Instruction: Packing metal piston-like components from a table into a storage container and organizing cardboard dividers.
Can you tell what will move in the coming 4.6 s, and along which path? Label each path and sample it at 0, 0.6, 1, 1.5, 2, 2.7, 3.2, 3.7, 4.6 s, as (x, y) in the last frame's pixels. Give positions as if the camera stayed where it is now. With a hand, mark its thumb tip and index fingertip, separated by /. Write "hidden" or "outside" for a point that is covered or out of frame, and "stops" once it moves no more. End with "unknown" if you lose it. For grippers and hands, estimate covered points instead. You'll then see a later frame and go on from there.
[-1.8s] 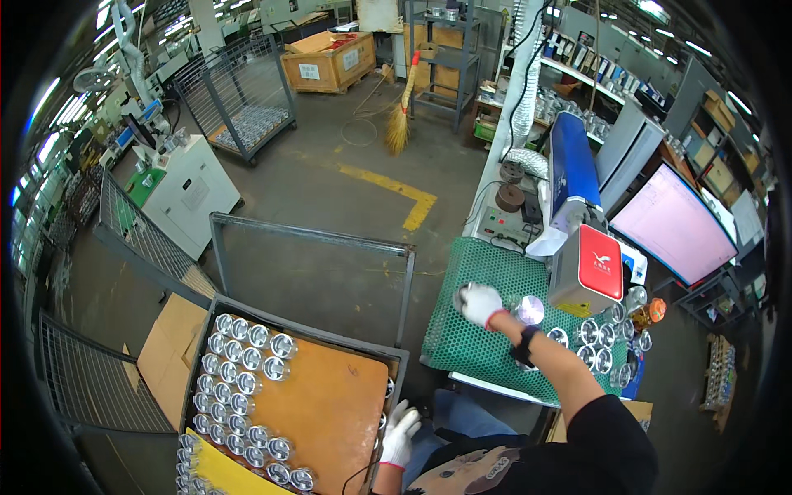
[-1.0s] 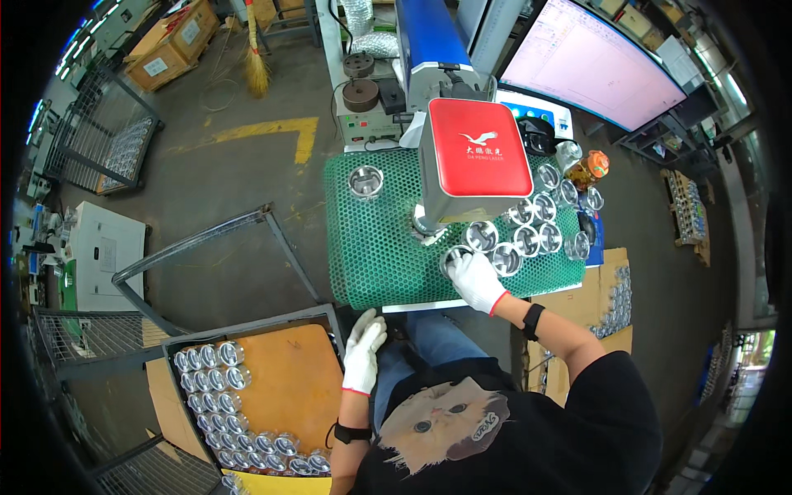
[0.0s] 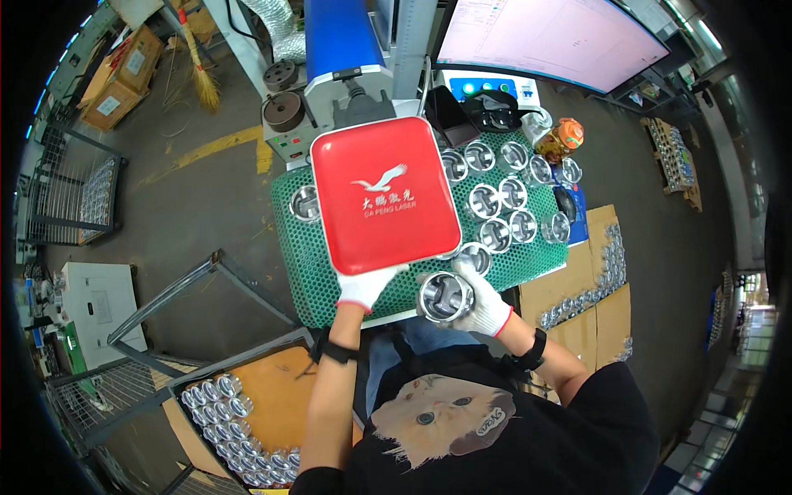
silver metal piston: (359, 290) (336, 344) (334, 409) (354, 358) (351, 337) (313, 251) stops
silver metal piston: (444, 297) (385, 230) (373, 229) (388, 246) (388, 246) (388, 246) (388, 246) (388, 246) (344, 365)
silver metal piston: (473, 259) (473, 259) (473, 259) (473, 259) (473, 259) (473, 259) (416, 331) (394, 330) (377, 233)
left hand: (405, 266)/(386, 231) (349, 344)/(329, 325) (351, 397)/(337, 387) (364, 348)/(357, 333) (326, 342)/(359, 341) (341, 339)/(359, 335) (369, 365)/(365, 347) (392, 354)/(380, 324) (360, 366)/(334, 348)
right hand: (460, 261)/(427, 277) (393, 244)/(388, 218) (377, 237)/(372, 208) (383, 302)/(379, 275) (364, 318)/(358, 304) (436, 305)/(444, 296) (410, 330)/(414, 324) (403, 285)/(369, 295) (394, 236)/(383, 220)

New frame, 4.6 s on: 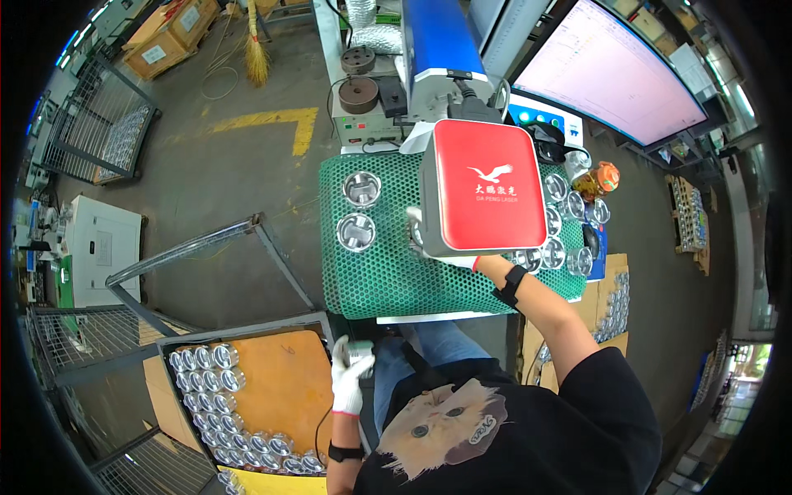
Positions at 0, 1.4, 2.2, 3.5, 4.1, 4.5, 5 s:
silver metal piston: (359, 356) (384, 334) (365, 279) stops
silver metal piston: (417, 231) (452, 246) (452, 246) hidden (351, 359) (347, 389) (374, 361)
silver metal piston: (484, 252) (484, 252) (481, 247) (478, 285) (417, 228) (428, 235) (448, 247)
left hand: (373, 360)/(347, 338) (342, 322)/(376, 335) (373, 323)/(389, 325) (404, 239)/(404, 224) (356, 361)/(340, 339) (349, 383)/(338, 366) (370, 349)/(365, 335)
right hand: (429, 238)/(420, 221) (382, 318)/(376, 304) (454, 263)/(463, 260) (499, 254)/(461, 260) (416, 241)/(411, 222) (403, 238)/(407, 214) (414, 337)/(414, 311)

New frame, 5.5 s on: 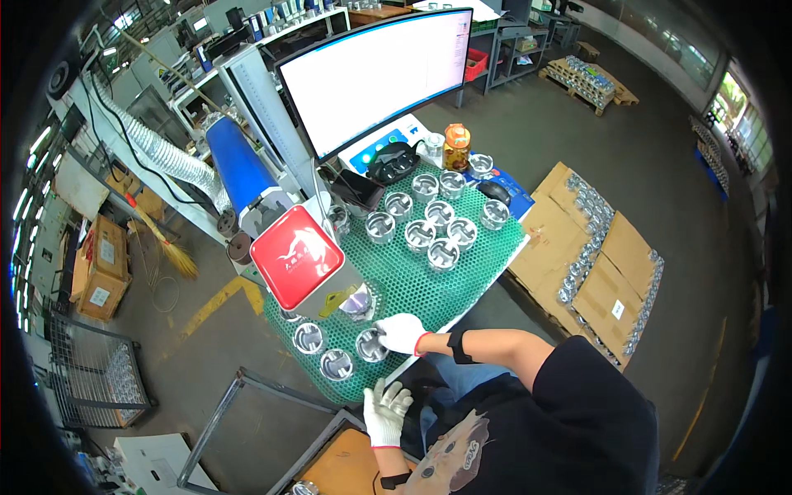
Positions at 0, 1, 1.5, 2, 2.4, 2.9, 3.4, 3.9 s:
silver metal piston: (356, 301) (356, 301) (356, 301) (352, 367) (349, 411) (392, 442) (401, 413) (386, 379)
silver metal piston: (443, 254) (415, 369) (384, 351) (405, 307) (376, 301) (347, 296) (357, 305) (357, 305)
left hand: (362, 391)/(385, 382) (410, 413)/(401, 402) (401, 375)/(376, 355) (339, 318)/(329, 307) (364, 414)/(343, 405) (395, 434)/(390, 427) (390, 400)/(398, 398) (362, 389)/(393, 373)
right hand: (381, 340)/(380, 334) (408, 368)/(410, 369) (383, 328)/(371, 346) (395, 289)/(388, 300) (357, 307)/(346, 297) (354, 315)/(347, 296) (409, 370)/(396, 352) (391, 369)/(394, 363)

